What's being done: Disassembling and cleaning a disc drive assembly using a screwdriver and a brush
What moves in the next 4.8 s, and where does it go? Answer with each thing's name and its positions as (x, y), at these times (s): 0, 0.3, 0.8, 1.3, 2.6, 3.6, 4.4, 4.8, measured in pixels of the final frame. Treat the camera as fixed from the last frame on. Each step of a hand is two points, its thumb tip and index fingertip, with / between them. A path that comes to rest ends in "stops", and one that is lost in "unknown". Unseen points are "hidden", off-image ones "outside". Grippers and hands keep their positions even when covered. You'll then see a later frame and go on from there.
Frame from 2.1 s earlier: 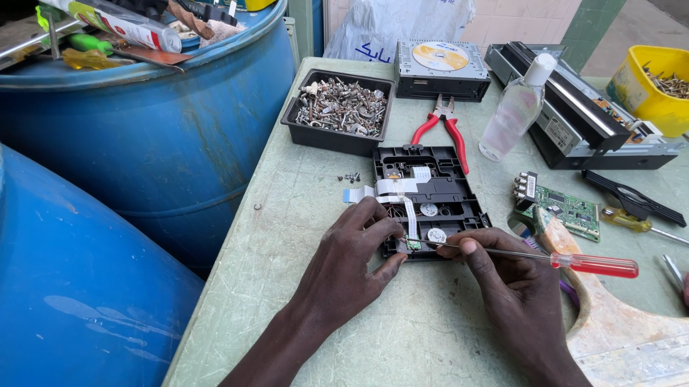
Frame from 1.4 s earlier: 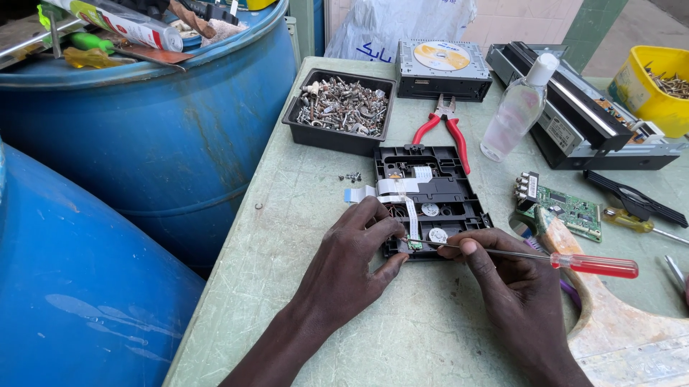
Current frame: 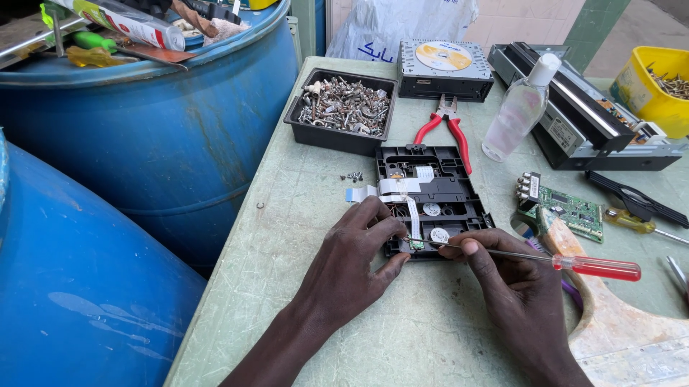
red-handled screwdriver: (543, 258) (542, 259) (543, 257) (546, 256) (542, 257) (671, 215) (613, 211) (643, 232)
green circuit board with sockets: (563, 209) (563, 209) (563, 209) (563, 209) (563, 209) (563, 209) (563, 209) (554, 196)
left hand: (406, 256)/(404, 235) (405, 257)/(403, 236) (406, 258)/(404, 235) (406, 258)/(404, 235) (406, 256)/(404, 235) (404, 250)/(397, 209) (389, 234)/(384, 207) (388, 233)/(386, 204)
right hand: (466, 242)/(448, 244) (466, 243)/(448, 245) (467, 242)/(449, 245) (468, 240)/(452, 244) (468, 242)/(449, 245) (673, 241)/(687, 285) (590, 215)/(596, 187) (519, 197)/(527, 167)

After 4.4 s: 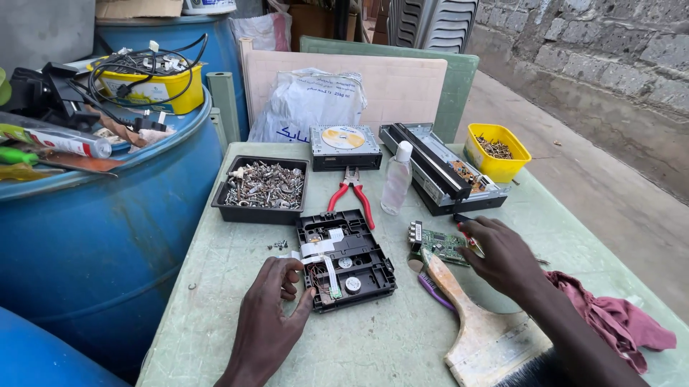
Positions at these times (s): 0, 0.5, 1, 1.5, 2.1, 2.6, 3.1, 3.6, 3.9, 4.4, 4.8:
red-handled screwdriver: (474, 243) (477, 257) (480, 273) stops
green circuit board with sockets: (440, 244) (432, 238) (355, 327) (326, 297) (335, 302) (342, 327) (347, 337) (362, 351) (337, 328) (351, 334) (359, 327)
wide wooden paintbrush: (487, 333) (487, 333) (487, 333) (487, 333) (477, 338) (532, 320) (478, 314) (514, 310) (455, 349) (445, 341) (478, 313)
left hand: (312, 292)/(304, 270) (310, 291)/(306, 267) (387, 365)/(353, 262) (332, 323)/(330, 275) (353, 323)/(335, 278) (375, 345)/(340, 286) (375, 361)/(355, 294) (380, 378)/(369, 302) (359, 353)/(341, 289) (370, 343)/(350, 293) (370, 348)/(349, 288)
right hand: (457, 249)/(457, 228) (409, 243)/(412, 219) (366, 366)/(352, 293) (492, 313)/(489, 293) (449, 328)/(469, 295) (529, 292)/(526, 292) (450, 315)/(464, 302) (485, 296)/(493, 281) (431, 359)/(461, 329) (418, 351)/(446, 366) (450, 323)/(470, 308)

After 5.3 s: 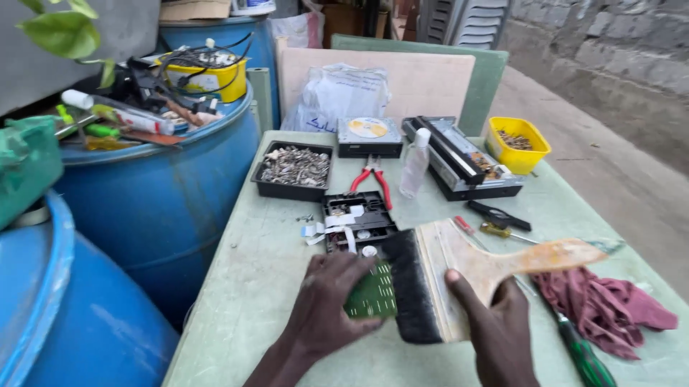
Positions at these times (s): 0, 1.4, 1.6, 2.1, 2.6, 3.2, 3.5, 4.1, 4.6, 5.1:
black disc drive assembly with ribbon cables: (360, 224) (360, 224) (360, 224) (360, 224) (360, 224) (359, 227) (369, 226) (390, 229) (391, 226) (378, 234)
green circuit board with sockets: (372, 291) (464, 197) (502, 147) (485, 164) (477, 161) stops
wide wooden paintbrush: (474, 276) (495, 276) stops
left hand: (385, 317)/(375, 256) (347, 266)/(356, 252) (335, 260)/(342, 236) (327, 251)/(319, 230) (326, 267)/(323, 244) (334, 262)/(333, 242) (333, 258)/(339, 239) (335, 255)/(341, 265) (327, 253)/(334, 272) (342, 263)/(348, 266)
right hand: (450, 275)/(458, 260) (487, 209)/(477, 197) (518, 155)/(519, 161) (496, 159)/(503, 167) (436, 213)/(437, 203) (395, 226)/(394, 224) (412, 230)/(404, 221) (439, 225)/(428, 210) (442, 221)/(432, 204) (427, 226)/(415, 211)

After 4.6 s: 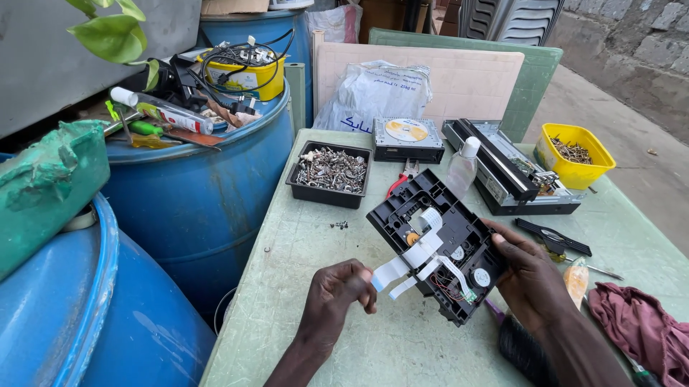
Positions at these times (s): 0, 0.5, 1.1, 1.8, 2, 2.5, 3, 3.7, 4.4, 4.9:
black disc drive assembly with ribbon cables: (439, 245) (423, 251) (412, 263) (400, 243) stops
left hand: (369, 271)/(375, 291) (383, 280)/(389, 283) (375, 273)/(377, 247) (377, 274)/(380, 248) (378, 275)/(381, 249) stops
right hand: (494, 240)/(482, 220) (476, 245)/(462, 226) (465, 253)/(451, 233) (395, 279)/(382, 254) (393, 276)/(383, 260) (392, 273)/(386, 264) (398, 268)/(387, 266) stops

